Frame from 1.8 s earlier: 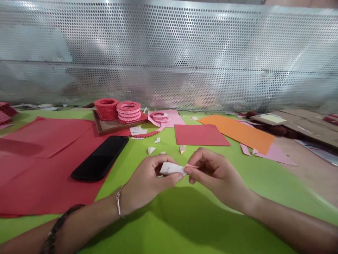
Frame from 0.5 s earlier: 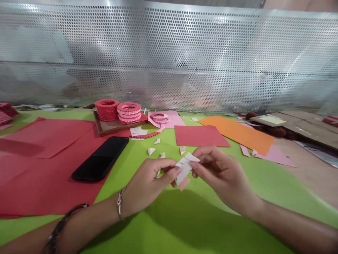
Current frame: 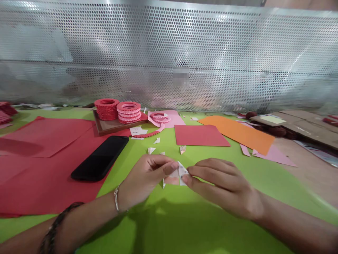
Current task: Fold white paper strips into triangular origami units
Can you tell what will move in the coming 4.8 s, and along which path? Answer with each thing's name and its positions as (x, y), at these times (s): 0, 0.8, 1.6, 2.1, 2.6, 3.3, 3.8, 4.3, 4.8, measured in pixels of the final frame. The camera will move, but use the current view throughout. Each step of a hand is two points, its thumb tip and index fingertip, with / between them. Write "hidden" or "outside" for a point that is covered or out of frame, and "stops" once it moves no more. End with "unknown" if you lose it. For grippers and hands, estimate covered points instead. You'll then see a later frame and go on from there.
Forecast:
white paper strip with peach end: (177, 175) (183, 183) (179, 182) (178, 169) (177, 168) (178, 170) (178, 168) (176, 167) (179, 177)
left hand: (180, 164)/(173, 180) (183, 173)/(176, 186) (182, 166)/(177, 175) (182, 174)/(177, 188) (181, 170)/(185, 181) (184, 174)/(186, 187) (184, 171)/(189, 177) (181, 163)/(175, 184) (188, 182)/(180, 194)
right hand: (194, 185)/(187, 184) (183, 174)/(187, 189) (185, 191)/(179, 181) (180, 172)/(183, 180) (190, 163)/(187, 173) (186, 168)/(188, 175) (188, 168)/(190, 172) (194, 186)/(185, 183) (186, 195)/(183, 185)

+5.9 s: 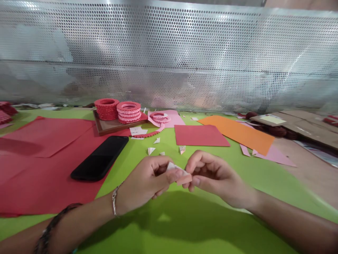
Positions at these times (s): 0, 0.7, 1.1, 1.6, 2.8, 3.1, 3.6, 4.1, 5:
white paper strip with peach end: (180, 174) (179, 177) (179, 178) (182, 174) (181, 176) (184, 181) (180, 181) (183, 190) (174, 150)
left hand: (184, 172)/(171, 184) (185, 178)/(174, 188) (184, 174)/(173, 190) (185, 180)/(183, 192) (185, 176)/(191, 191) (192, 193)/(201, 197) (186, 182)/(185, 196) (192, 196)/(178, 213) (138, 137)/(143, 131)
right hand: (190, 181)/(191, 175) (189, 183)/(185, 183) (193, 192)/(184, 189) (189, 176)/(188, 179) (185, 190)/(187, 191) (185, 195)/(184, 184) (186, 180)/(186, 182) (185, 189)/(191, 206) (187, 165)/(180, 160)

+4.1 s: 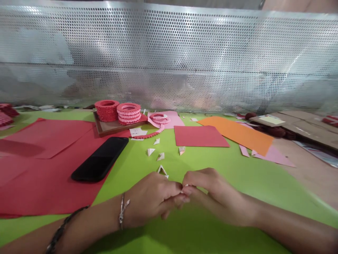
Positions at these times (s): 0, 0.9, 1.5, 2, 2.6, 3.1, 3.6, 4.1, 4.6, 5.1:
white paper strip with peach end: (183, 190) (173, 150) stops
white paper strip with bold black print: (136, 131) (136, 131) (141, 132) (155, 120) (186, 172) (186, 168) (179, 178) (177, 187) (181, 173) (186, 174)
left hand: (191, 196)/(177, 213) (137, 138)/(143, 132) (137, 132)/(135, 131) (149, 122)/(147, 124) (172, 176)/(170, 184) (183, 181)/(177, 182) (181, 174)/(180, 186) (182, 177)/(181, 184) (168, 153)/(168, 148) (148, 149)/(149, 141)
right hand: (184, 189)/(190, 206) (186, 165)/(180, 161) (189, 170)/(181, 173) (185, 164)/(180, 148) (182, 181)/(175, 183) (190, 174)/(186, 175) (187, 166)/(189, 172) (187, 169)/(189, 173) (183, 167)/(183, 175) (183, 168)/(184, 177)

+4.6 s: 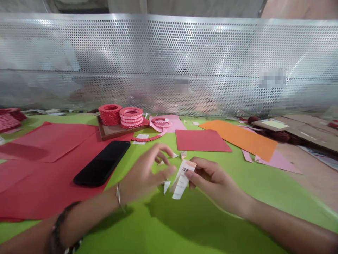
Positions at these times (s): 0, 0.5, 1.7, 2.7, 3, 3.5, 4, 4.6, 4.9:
white paper strip with bold black print: (182, 179) (182, 181) (179, 177) (183, 185) (185, 189) (182, 179) (180, 173) (185, 181) (186, 182)
left hand: (170, 158)/(169, 152) (149, 153)/(151, 145) (181, 179)/(176, 185) (182, 180)/(177, 198) (183, 183)/(175, 199) (180, 174)/(176, 189) (180, 171)/(176, 183) (181, 176)/(181, 187) (182, 180)/(181, 199)
right hand: (185, 172)/(185, 180) (185, 174)/(186, 182) (183, 173)/(182, 181) (183, 173)/(183, 187) (180, 179)/(171, 196) (178, 180)/(176, 201) (191, 175)/(179, 170) (187, 175)/(190, 188) (186, 175)/(195, 190)

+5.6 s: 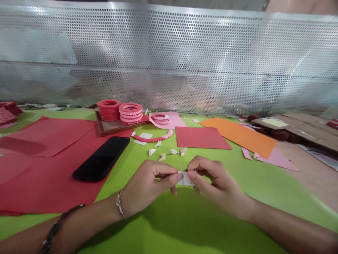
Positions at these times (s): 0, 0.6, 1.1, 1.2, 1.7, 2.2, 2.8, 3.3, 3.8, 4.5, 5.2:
white paper strip with bold black print: (185, 179) (184, 168) (183, 180) (183, 180) (183, 190) (190, 185) (175, 168) (176, 171) (177, 166) (185, 184) (181, 182)
left hand: (181, 174)/(182, 194) (177, 169)/(175, 187) (180, 173)/(177, 183) (179, 174)/(176, 187) (187, 182)/(183, 201) (192, 180)/(193, 183) (181, 172)/(180, 157) (187, 182)/(185, 173) (179, 172)/(179, 159) (180, 183)/(175, 191) (180, 172)/(176, 190)
right hand: (187, 173)/(190, 183) (186, 163)/(185, 169) (187, 170)/(189, 182) (187, 171)/(189, 184) (189, 179)/(183, 189) (181, 206)/(183, 172) (188, 182)/(180, 184) (187, 174)/(190, 178) (181, 176)/(184, 182) (187, 173)/(188, 177) (193, 184)/(188, 191)

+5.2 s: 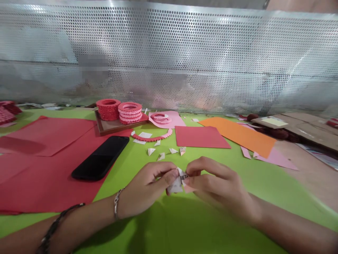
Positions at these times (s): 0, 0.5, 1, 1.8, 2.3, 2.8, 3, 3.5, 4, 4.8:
white paper strip with bold black print: (180, 181) (178, 183) (178, 184) (177, 192) (177, 185) (180, 172) (173, 179) (173, 176) (173, 177) (172, 174)
left hand: (179, 172)/(174, 189) (180, 175)/(176, 190) (182, 174)/(173, 192) (182, 180)/(174, 197) (180, 172)/(173, 190) (179, 170)/(181, 185) (184, 185)/(178, 194) (179, 175)/(174, 195) (182, 176)/(178, 195) (178, 170)/(173, 201)
right hand: (191, 183)/(186, 190) (188, 189)/(183, 194) (184, 179)/(185, 195) (179, 186)/(188, 200) (180, 193)/(182, 185) (186, 171)/(188, 178) (180, 173)/(185, 181) (184, 174)/(181, 178) (181, 176)/(185, 181) (198, 193)/(186, 193)

